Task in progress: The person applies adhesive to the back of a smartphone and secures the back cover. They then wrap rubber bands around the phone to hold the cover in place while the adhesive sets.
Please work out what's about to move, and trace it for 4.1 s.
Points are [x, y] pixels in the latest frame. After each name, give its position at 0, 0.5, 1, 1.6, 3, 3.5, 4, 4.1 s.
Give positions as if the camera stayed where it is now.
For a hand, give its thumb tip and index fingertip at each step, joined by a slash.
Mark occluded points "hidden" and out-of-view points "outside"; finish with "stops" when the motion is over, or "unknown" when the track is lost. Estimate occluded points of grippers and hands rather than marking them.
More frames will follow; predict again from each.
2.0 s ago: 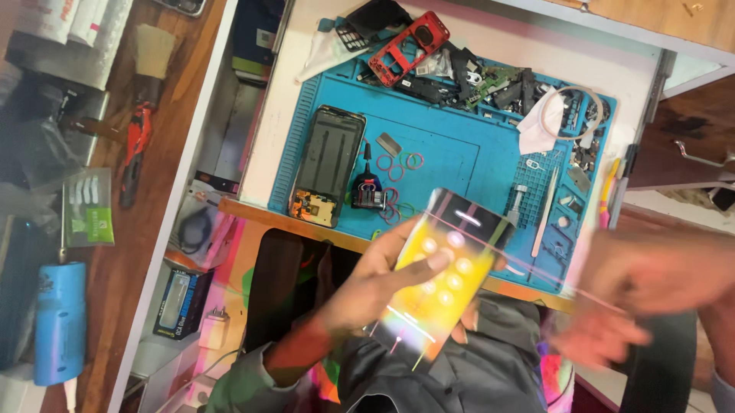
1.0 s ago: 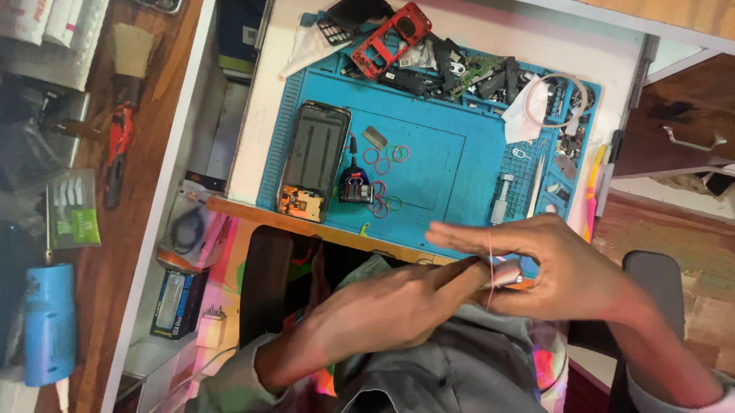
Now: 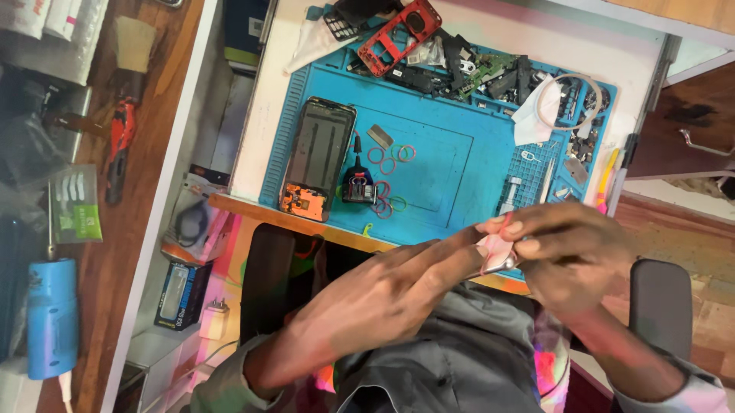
smartphone with cream back: [491, 254] [441, 269] [433, 267] [430, 266] [448, 236] [441, 253] [438, 254] [430, 248]
pink rubber band: [501, 235] [463, 227] [459, 210] [457, 208] [451, 198] hidden hidden hidden
left hand: [438, 286]/[483, 241] [440, 262]/[430, 195] [415, 216]/[439, 166] [401, 211]/[417, 211] [429, 213]/[451, 184] [428, 207]/[449, 193] [416, 200]/[430, 182] [403, 196]/[408, 172]
right hand: [506, 244]/[520, 245] [506, 238]/[509, 192] [505, 214]/[504, 189] [503, 221]/[505, 190] [438, 302]/[446, 196] [428, 320]/[445, 199] [429, 311]/[444, 194] [434, 302]/[446, 194]

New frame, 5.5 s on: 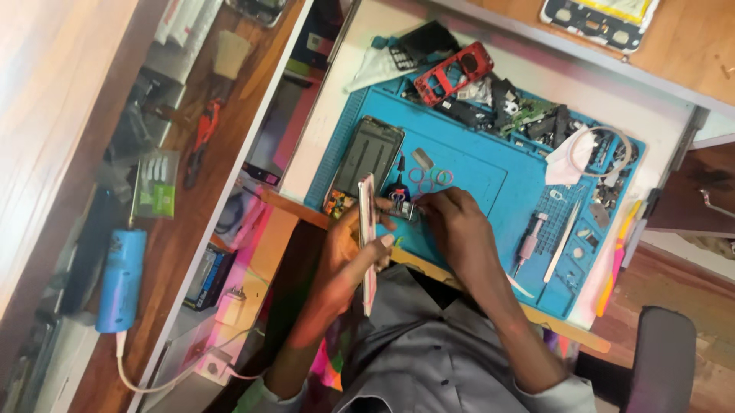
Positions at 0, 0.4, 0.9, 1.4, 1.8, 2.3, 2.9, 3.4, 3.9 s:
smartphone with cream back: [367, 244] [427, 234] [410, 214] [487, 233] [492, 252] [486, 232] [515, 227] [475, 219] [474, 216]
pink rubber band: [416, 204] [460, 191] [549, 211] [544, 247] [526, 277] [583, 237] [555, 216] [505, 213] [490, 205]
left hand: [393, 240]/[392, 204] [447, 232]/[469, 200] [427, 221]/[463, 188] [474, 273]/[513, 172] [491, 294]/[514, 204] [515, 252]/[501, 187] [495, 231]/[551, 199] [466, 251]/[500, 172] [481, 251]/[474, 169]
right hand: [430, 212]/[426, 201] [480, 200]/[467, 199] [687, 211]/[636, 204] [539, 310]/[520, 192] [539, 329]/[503, 254] [657, 326]/[597, 298] [522, 250]/[529, 171] [541, 213]/[526, 192] [515, 236]/[522, 200]

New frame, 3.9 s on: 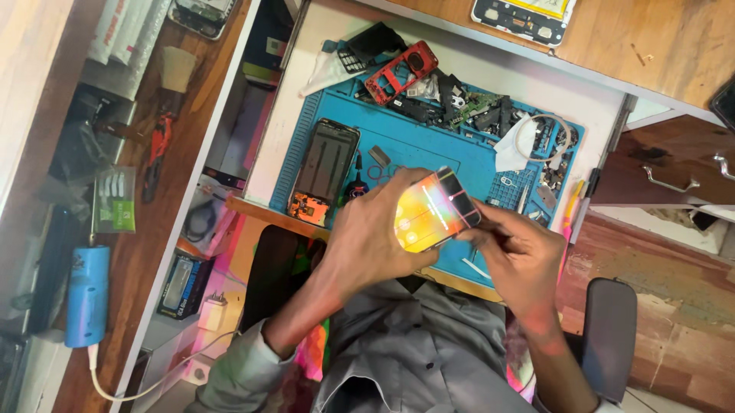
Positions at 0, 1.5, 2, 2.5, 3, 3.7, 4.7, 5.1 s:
smartphone with cream back: [427, 215] [332, 205] [364, 227] [374, 227] [413, 225] [422, 230] [461, 247] [433, 228]
green rubber band: hidden [388, 221] [414, 206] [430, 229] [559, 222] [440, 265] [479, 225] [453, 243]
left hand: [434, 248]/[422, 172] [355, 210]/[350, 175] [374, 246]/[393, 200] [369, 235]/[416, 209] [424, 255]/[427, 187] [420, 262]/[411, 199] [441, 266]/[468, 216] [421, 264]/[429, 185]
right hand: [468, 231]/[472, 197] [404, 231]/[399, 218] [420, 210]/[412, 208] [461, 220]/[446, 228] [551, 251]/[526, 175] [453, 303]/[434, 256] [463, 278]/[462, 175] [477, 293]/[452, 217]

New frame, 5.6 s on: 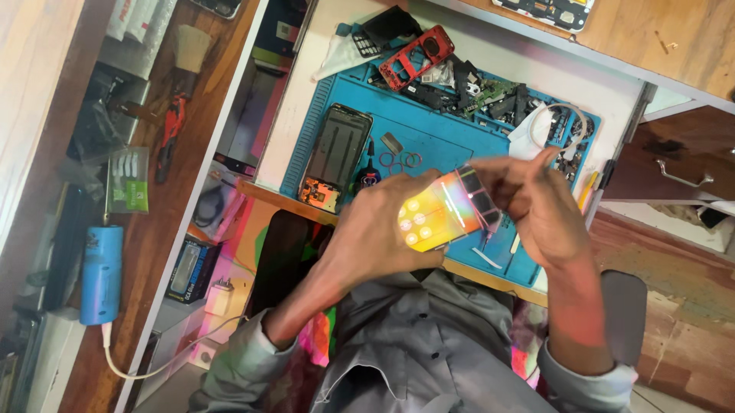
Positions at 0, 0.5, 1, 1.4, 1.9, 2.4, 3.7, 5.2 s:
smartphone with cream back: [442, 212] [422, 218] [437, 220] [441, 231] [435, 236] [389, 215] [385, 195] [423, 200]
pink rubber band: hidden hidden hidden hidden hidden hidden [450, 205] [469, 246]
left hand: [439, 256]/[440, 180] [438, 252]/[416, 181] [450, 258]/[411, 183] [453, 276]/[431, 192] [443, 278]/[430, 203] [403, 239]/[378, 188] [371, 209]/[416, 178] [435, 234]/[424, 194]
right hand: [544, 158]/[479, 171] [460, 215]/[459, 166] [472, 231]/[479, 164] [476, 229]/[492, 166] [465, 221]/[483, 170] [439, 187]/[443, 151] [541, 226]/[528, 222] [527, 315]/[503, 309]

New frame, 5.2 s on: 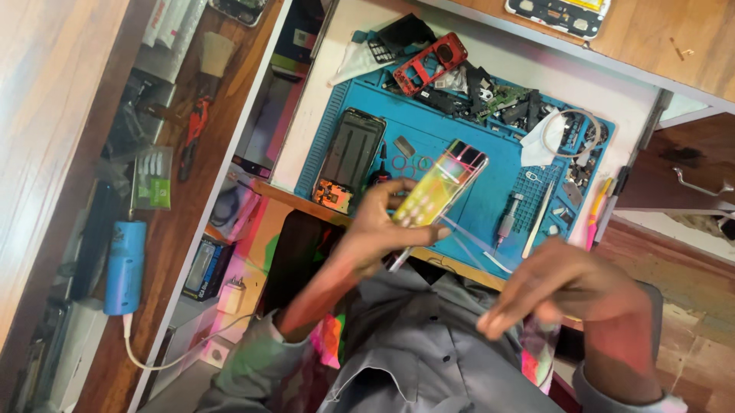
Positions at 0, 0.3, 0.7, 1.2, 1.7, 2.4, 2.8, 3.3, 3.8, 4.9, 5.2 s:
smartphone with cream back: [432, 200] [444, 197] [454, 200] [453, 229] [443, 210] [404, 196] [341, 175] [357, 189] [405, 217] [410, 212] [414, 213]
pink rubber band: [477, 244] [513, 215] [506, 196] [494, 227] [465, 203] hidden hidden hidden hidden hidden hidden
yellow-green rubber band: hidden hidden hidden hidden hidden hidden hidden [408, 210] [437, 194] [444, 191] [445, 190]
left hand: [443, 233]/[433, 195] [463, 222]/[440, 190] [479, 240]/[433, 180] [430, 264]/[455, 193] [431, 250]/[432, 180] [417, 219]/[410, 188] [353, 177]/[351, 173] [372, 203]/[376, 185] [410, 240]/[429, 200] [409, 226]/[436, 194] [413, 227]/[441, 196]
right hand: [534, 313]/[510, 308] [598, 258]/[627, 195] [485, 264]/[558, 142] [497, 217]/[489, 213] [500, 183]/[476, 172] [441, 205]/[440, 194] [405, 219]/[399, 209] [416, 210]/[411, 200] [443, 197]/[447, 178] [454, 195]/[451, 177] [453, 200]/[451, 180]

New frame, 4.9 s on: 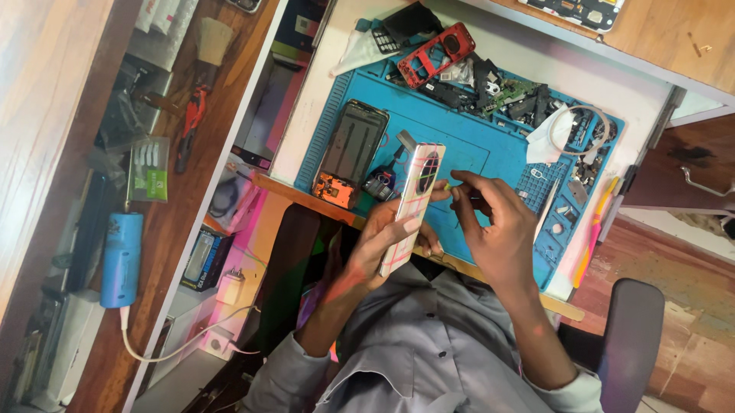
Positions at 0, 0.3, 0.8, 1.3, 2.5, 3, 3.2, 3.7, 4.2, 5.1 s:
smartphone with cream back: [412, 209] [417, 210] [420, 214] [428, 218] [363, 193] [418, 165] [433, 162] [439, 212] [464, 233] [487, 219]
yellow-green rubber band: [448, 188] [449, 187] [453, 192] [457, 190] [476, 215] [475, 228] [465, 211] [485, 232] [474, 261] [548, 197]
left hand: [412, 223]/[439, 191] [415, 225]/[445, 193] [422, 226]/[450, 204] [427, 232]/[450, 204] [355, 205]/[405, 194] [415, 166]/[423, 158] [397, 175]/[427, 159] [414, 195]/[496, 199] [436, 253]/[462, 203] [474, 239]/[474, 180]
right hand: [458, 192]/[455, 173] [458, 197]/[455, 177] [463, 193]/[457, 193] [469, 195]/[468, 186] [571, 200]/[546, 210] [444, 256]/[478, 168] [443, 218]/[459, 178] [483, 233]/[479, 210] [471, 291]/[460, 232] [483, 239]/[531, 130]

